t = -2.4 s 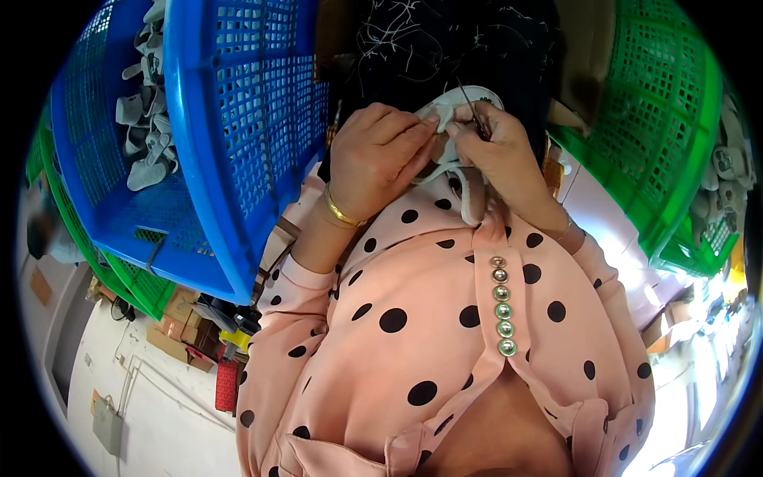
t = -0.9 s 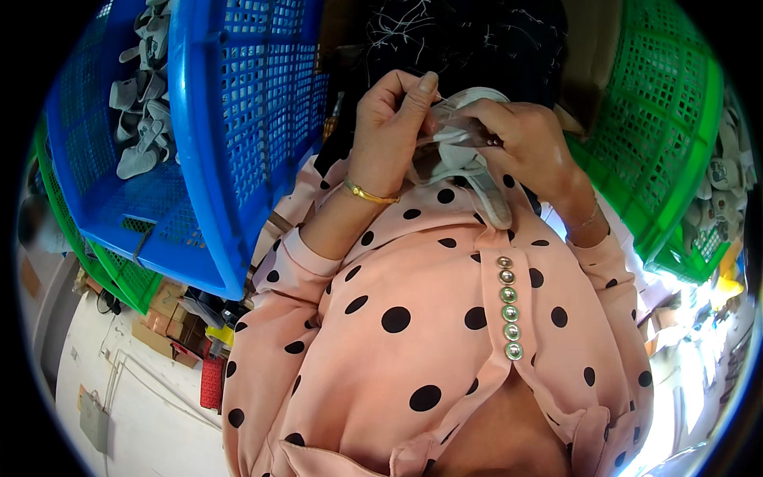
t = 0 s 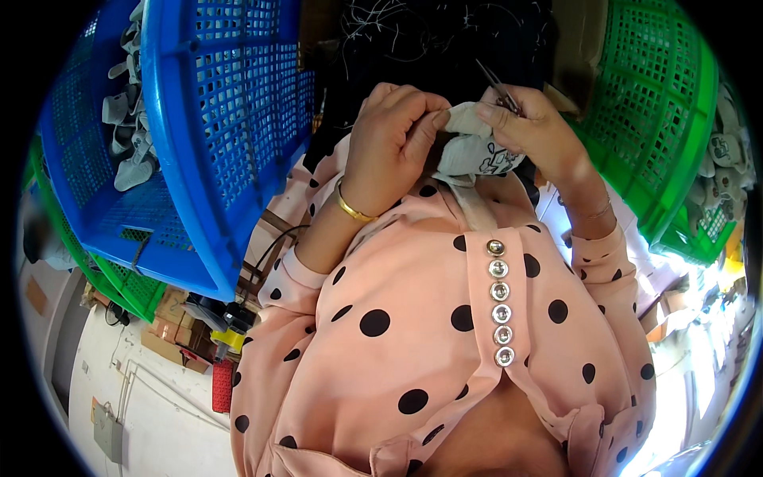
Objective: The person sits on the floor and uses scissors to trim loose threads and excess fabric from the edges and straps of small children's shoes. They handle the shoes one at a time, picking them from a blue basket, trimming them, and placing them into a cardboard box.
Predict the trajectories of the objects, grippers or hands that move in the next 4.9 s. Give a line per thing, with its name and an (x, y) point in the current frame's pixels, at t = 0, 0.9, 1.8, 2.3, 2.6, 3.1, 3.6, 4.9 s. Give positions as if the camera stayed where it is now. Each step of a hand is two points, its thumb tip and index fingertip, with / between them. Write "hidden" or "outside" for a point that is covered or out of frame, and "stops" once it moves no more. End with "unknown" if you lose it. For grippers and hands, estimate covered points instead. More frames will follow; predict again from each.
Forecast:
small grey child's shoe with tractor print: (470, 143) (453, 70) (505, 122) (495, 130) (468, 134) (470, 123) (464, 124) (470, 128)
small metal thread scissors: (501, 91) (529, 87) hidden hidden (517, 103) (521, 93) (528, 101) (508, 86)
left hand: (442, 118)/(443, 113) (408, 111)/(395, 106) (495, 165)/(494, 146) (480, 165)/(467, 164) (468, 109)/(476, 99) (486, 100)/(482, 89) (483, 94)/(480, 87) (481, 93)/(480, 89)
right hand: (476, 109)/(481, 122) (506, 84)/(511, 71) (532, 120)/(539, 117) (520, 120)/(530, 110) (509, 112)/(514, 104) (511, 100)/(515, 95) (518, 111)/(554, 122) (531, 108)/(529, 108)

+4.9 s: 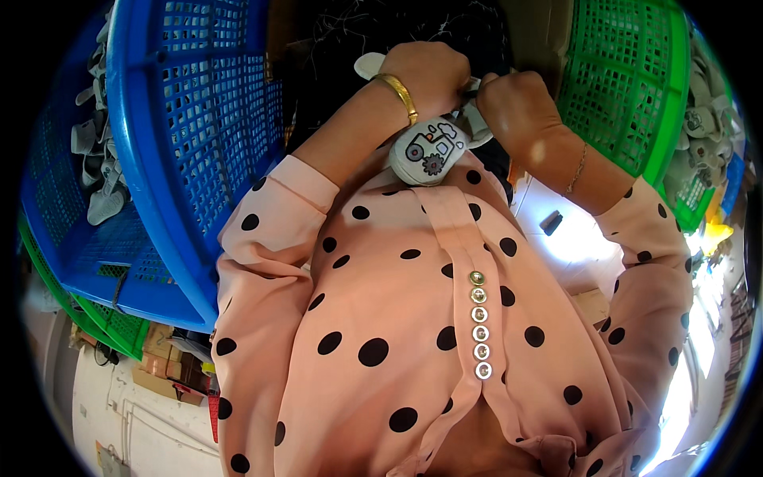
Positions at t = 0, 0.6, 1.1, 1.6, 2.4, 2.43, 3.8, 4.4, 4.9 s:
small grey child's shoe with tractor print: (441, 136) (436, 135) (436, 138) (436, 138) (445, 137) (445, 137) (484, 101) (509, 71) (502, 46)
small metal thread scissors: (476, 87) (473, 90) (468, 94) (474, 94) (478, 91) (477, 91) (550, 87) (588, 73) (557, 61)
left hand: (450, 97)/(448, 93) (445, 99)/(446, 96) (443, 103)/(442, 99) (443, 102)/(445, 99) (455, 99)/(452, 94) (455, 98)/(452, 94) (408, 55)/(397, 35) (415, 21)/(405, 4) (498, 112)/(521, 84)
right hand: (501, 107)/(499, 108) (504, 111)/(501, 107) (500, 111)/(501, 110) (510, 121)/(503, 114) (505, 110)/(503, 108) (505, 111)/(502, 109) (533, 97)/(518, 81) (567, 71)/(551, 65) (540, 56)/(544, 64)

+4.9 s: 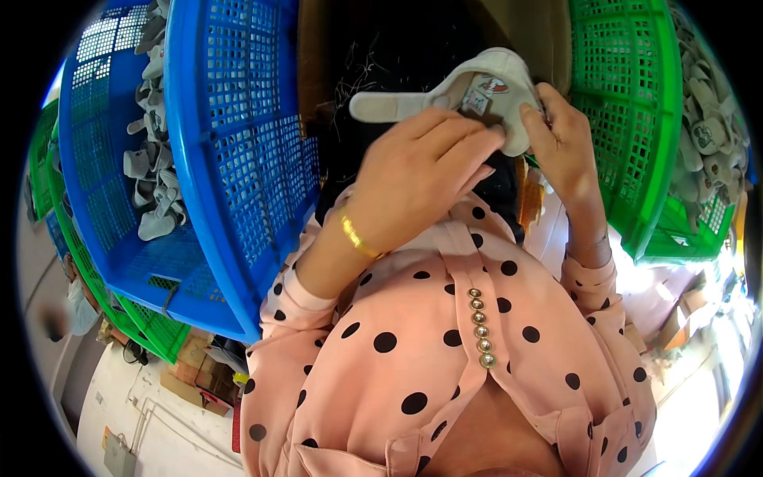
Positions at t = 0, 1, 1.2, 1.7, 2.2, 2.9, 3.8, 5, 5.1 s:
small grey child's shoe with tractor print: (486, 105) (463, 152) (457, 155) (442, 158) hidden hidden hidden hidden hidden
small metal thread scissors: (542, 107) (495, 144) (501, 152) (497, 163) (495, 148) (492, 127) (443, 277) (505, 176) (501, 168)
small grey child's shoe with tractor print: hidden hidden hidden hidden hidden (201, 44) (376, 292) (454, 178) (452, 172)
left hand: (483, 168)/(497, 143) (454, 171)/(458, 160) (439, 194)/(447, 186) (423, 211)/(429, 201) (131, 246)/(139, 238) (215, 56)/(211, 44) (323, 311)/(318, 277) (448, 179)/(441, 151) (445, 164)/(439, 147)
right hand: (525, 106)/(533, 112) (482, 155)/(475, 148) (484, 158)/(477, 150) (479, 166)/(479, 161) unknown

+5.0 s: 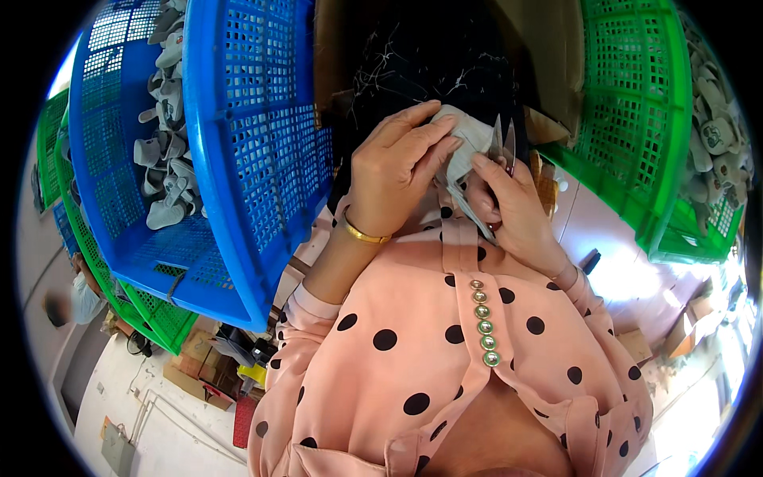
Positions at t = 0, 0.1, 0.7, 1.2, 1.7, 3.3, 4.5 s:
small metal thread scissors: (504, 145) (501, 138) (494, 126) (479, 123) (517, 110) (505, 123) (495, 118)
small grey child's shoe with tractor print: (459, 145) (457, 141) (462, 145) (463, 144) (480, 145) (470, 146) (457, 145)
left hand: (454, 147)/(447, 122) (451, 134)/(445, 118) (448, 95)/(437, 97) (446, 92)/(438, 93) (438, 101)/(434, 75) (457, 142)/(456, 120) (430, 117)/(432, 113)
right hand: (481, 157)/(475, 180) (474, 151)/(471, 173) (483, 139)/(514, 144) (474, 138)/(510, 140) (495, 133)/(499, 101) (480, 131)/(497, 117) (473, 129)/(493, 114)

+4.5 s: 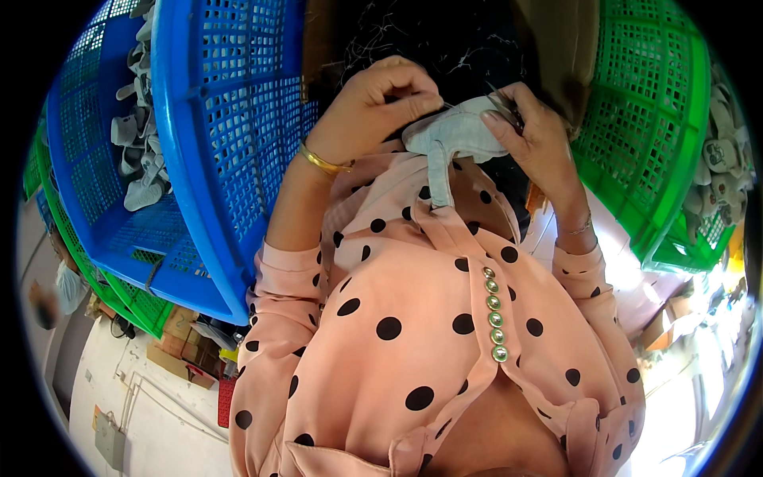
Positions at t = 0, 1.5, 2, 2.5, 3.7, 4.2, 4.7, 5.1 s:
small metal thread scissors: (505, 107) (522, 110) (523, 108) (497, 137) (472, 152) (469, 151) (485, 141) (490, 135)
small grey child's shoe with tractor print: (460, 131) (476, 133) (465, 108) (447, 190) (439, 206) (440, 206) (441, 207) (446, 205)
left hand: (436, 100)/(438, 95) (452, 86)/(451, 95) (443, 85)/(443, 82) (456, 129)/(446, 145) (450, 135)/(447, 150) (450, 133)/(448, 147) (452, 140)/(450, 151) (440, 161)/(436, 139)
right hand: (481, 116)/(502, 102) (509, 125)/(532, 120) (505, 112)/(521, 88) (467, 144)/(480, 133) (472, 165)/(510, 154) (470, 160)/(507, 154) (474, 154)/(487, 150) (464, 150)/(455, 152)

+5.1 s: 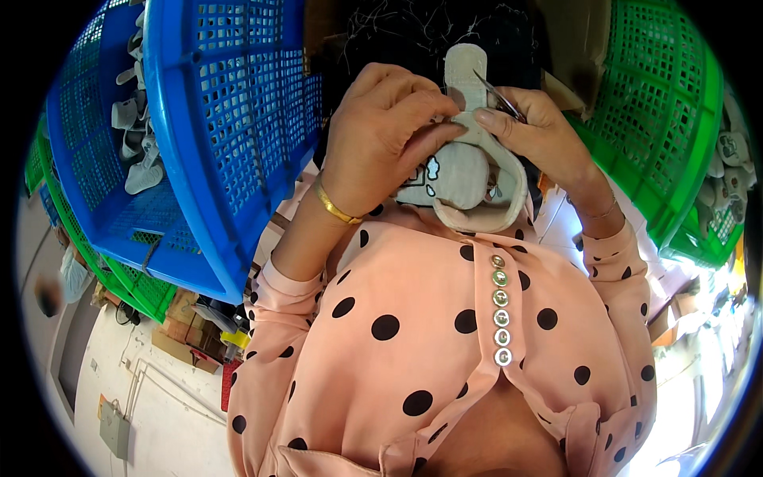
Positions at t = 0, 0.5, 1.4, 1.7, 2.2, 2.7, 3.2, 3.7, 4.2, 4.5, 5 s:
small metal thread scissors: (503, 100) (499, 108) (489, 132) (489, 131) (499, 108) (487, 122) (485, 122) (490, 77) (509, 82) (511, 85) (516, 100)
left hand: (449, 127)/(443, 102) (455, 110)/(449, 117) (444, 101)/(444, 123) (445, 100)/(445, 122) (440, 101)/(444, 119) (438, 101)/(442, 114) (441, 101)/(446, 118) (456, 94)/(443, 99) (376, 66)/(366, 62) (433, 106)/(424, 107) (422, 88)/(417, 80)
right hand: (474, 115)/(464, 119) (470, 117)/(472, 112) (478, 148)/(523, 143) (475, 147)/(521, 144) (482, 126)/(514, 130) (485, 139)/(529, 135) (484, 135)/(521, 129) (471, 96)/(455, 102) (487, 96)/(466, 104) (487, 101)/(474, 103) (488, 111)/(488, 113)

